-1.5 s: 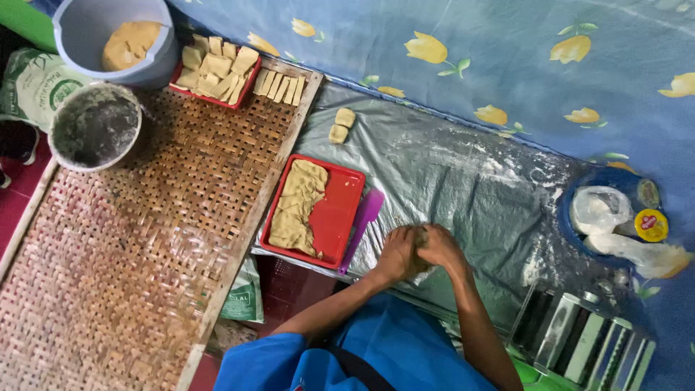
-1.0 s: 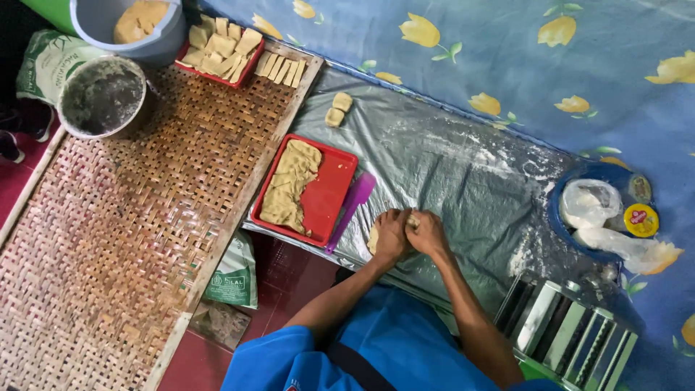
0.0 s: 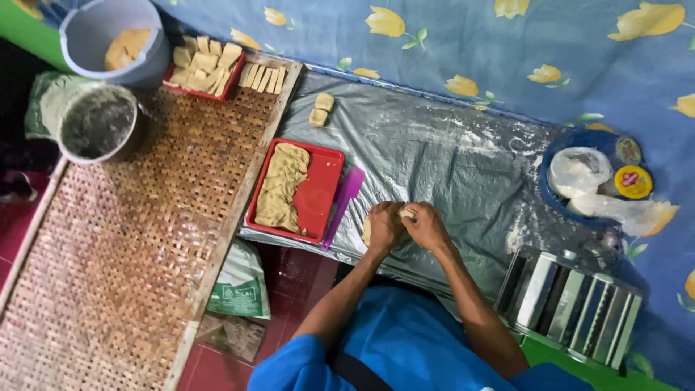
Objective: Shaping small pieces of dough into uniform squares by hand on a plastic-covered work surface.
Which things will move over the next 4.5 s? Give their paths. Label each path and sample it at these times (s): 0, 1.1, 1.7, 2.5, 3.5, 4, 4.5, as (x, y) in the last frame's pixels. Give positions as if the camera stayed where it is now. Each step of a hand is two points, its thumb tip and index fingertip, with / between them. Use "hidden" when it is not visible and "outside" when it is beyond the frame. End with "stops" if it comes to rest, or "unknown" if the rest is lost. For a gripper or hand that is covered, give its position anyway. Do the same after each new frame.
small square dough piece: hidden (414, 216) (407, 212) (415, 206) (386, 202) (390, 204) (399, 205)
left hand: (407, 221)/(405, 205) (408, 223)/(403, 206) (405, 219)/(403, 205) (393, 207)/(396, 188) (396, 197)/(392, 210) (402, 199)/(394, 213) (421, 205)/(417, 207)
right hand: (405, 215)/(404, 209) (401, 223)/(408, 211) (404, 214)/(403, 209) (424, 214)/(411, 191) (403, 226)/(406, 218) (417, 223)/(416, 217) (413, 210)/(415, 206)

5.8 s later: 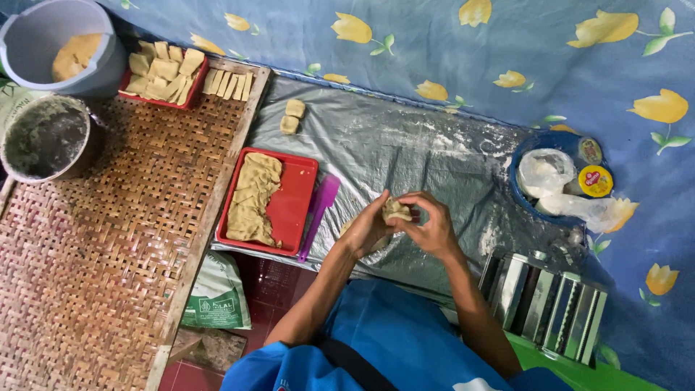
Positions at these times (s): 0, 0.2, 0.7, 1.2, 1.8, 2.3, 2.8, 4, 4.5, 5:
small square dough piece: (396, 211) (394, 213) (381, 209) (379, 207) hidden hidden hidden (372, 206) (380, 186) (378, 191)
left hand: (388, 190)/(408, 202) (391, 190)/(407, 201) (383, 190)/(393, 196) (382, 170)/(382, 200) (371, 168)/(416, 190) (370, 183)/(410, 189) (399, 182)/(402, 198) (390, 202)/(391, 202) (397, 194)/(396, 190) (391, 189)/(390, 185)
right hand: (389, 222)/(398, 204) (389, 215)/(400, 208) (405, 202)/(401, 187) (415, 190)/(405, 184) (382, 197)/(385, 195) (422, 185)/(403, 220) (432, 193)/(413, 179) (358, 221)/(370, 189) (373, 196)/(373, 167) (363, 195)/(363, 165)

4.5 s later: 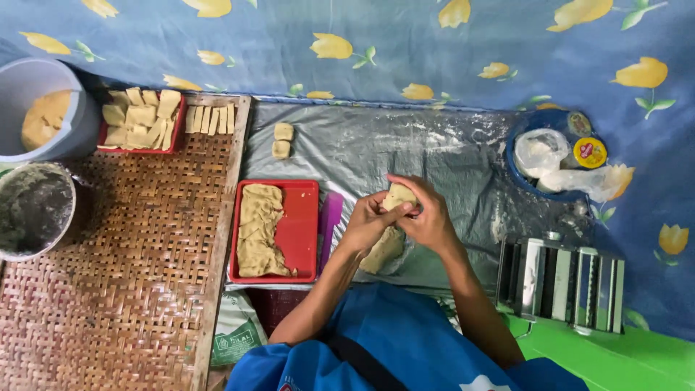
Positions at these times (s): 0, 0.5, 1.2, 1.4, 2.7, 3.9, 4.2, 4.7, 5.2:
small square dough piece: (399, 199) (397, 203) (401, 204) (400, 201) (402, 217) (398, 205) (395, 215) stops
left hand: (418, 204)/(414, 199) (409, 199)/(406, 194) (407, 193)/(403, 195) (412, 197)/(405, 191) (417, 219)/(411, 210) (406, 198)/(402, 197) (412, 210)/(411, 198) (408, 203)/(402, 203) (403, 200)/(401, 201)
right hand: (392, 209)/(389, 181) (383, 210)/(379, 182) (389, 206)/(393, 178) (390, 210)/(393, 176) (383, 236)/(384, 200) (380, 220)/(388, 185) (377, 234)/(381, 196) (381, 230)/(385, 192) (381, 230)/(384, 193)

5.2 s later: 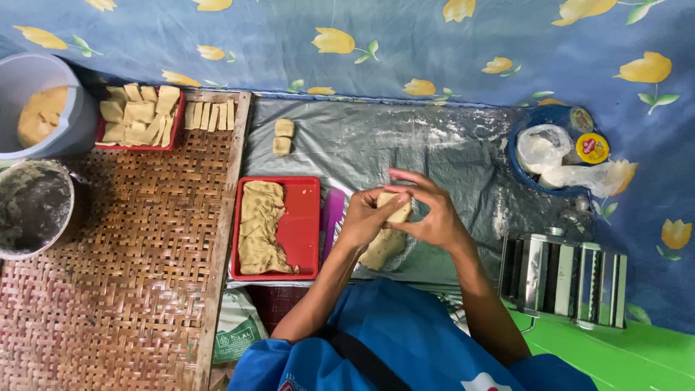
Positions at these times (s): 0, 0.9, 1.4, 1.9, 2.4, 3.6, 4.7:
small square dough piece: (394, 206) (394, 194) (385, 197) (398, 200) (400, 202) (400, 191) (401, 202)
left hand: (403, 195)/(401, 197) (417, 197)/(408, 190) (401, 203)/(395, 192) (408, 201)/(403, 194) (411, 207)/(406, 194) (409, 193)/(401, 184) (405, 204)/(404, 193)
right hand: (382, 225)/(384, 188) (388, 203)/(390, 176) (383, 218)/(390, 167) (384, 220)/(384, 181) (383, 215)/(385, 181) (388, 197)/(396, 171) (380, 219)/(384, 185)

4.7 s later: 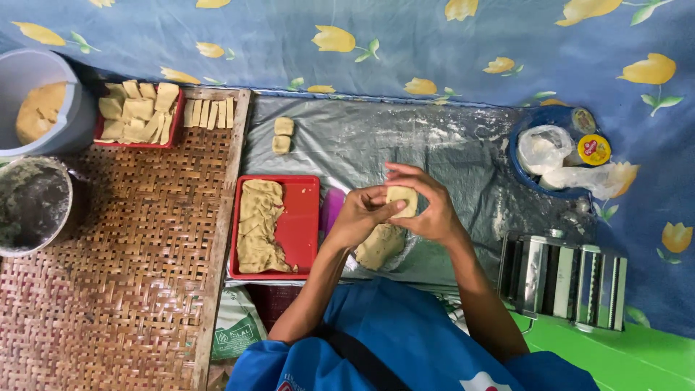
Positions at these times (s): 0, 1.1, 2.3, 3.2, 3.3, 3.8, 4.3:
small square dough piece: (402, 202) (344, 163) (309, 124) stops
left hand: (405, 204)/(405, 192) (346, 153)/(356, 159) (327, 140)/(312, 129) (393, 253)/(399, 220) (392, 253)/(399, 221) (393, 252)/(398, 220) (396, 246)/(400, 231)
right hand: (380, 219)/(385, 184) (383, 209)/(401, 170) (382, 242)/(388, 215) (392, 249)/(399, 235) (391, 246)/(397, 231) (396, 242)/(399, 235) (398, 254)/(405, 227)

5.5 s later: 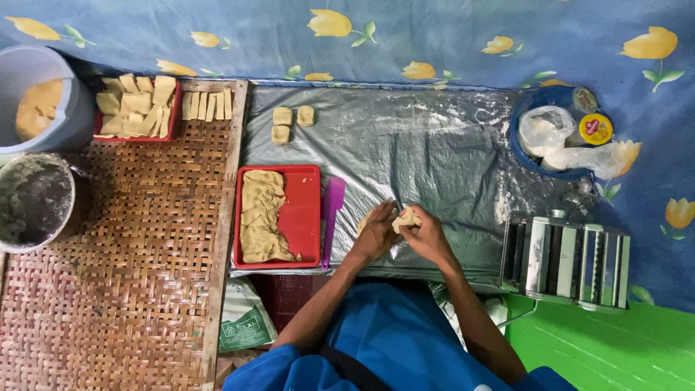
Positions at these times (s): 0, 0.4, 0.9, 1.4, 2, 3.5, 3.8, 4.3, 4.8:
large lump of dough: (376, 228) (384, 238) (384, 238) (377, 237) (383, 241) stops
small rough dough piece: (407, 220) (399, 213) (380, 205) (374, 216) (384, 220) (383, 215) (396, 211) (385, 203) (384, 202)
left hand: (397, 236)/(399, 224) (395, 200)/(396, 192) (386, 201)/(388, 196) (375, 200)/(371, 217) (388, 212)/(388, 217) (386, 205)/(389, 210) (393, 190)/(408, 199) (406, 196)/(407, 195) (402, 201)/(401, 199)
right hand: (401, 228)/(401, 215) (400, 222)/(391, 205) (397, 214)/(406, 198) (385, 240)/(394, 219) (389, 237)/(394, 235) (408, 235)/(402, 225) (400, 217)/(410, 208) (399, 212)/(407, 197) (396, 206)/(403, 201)

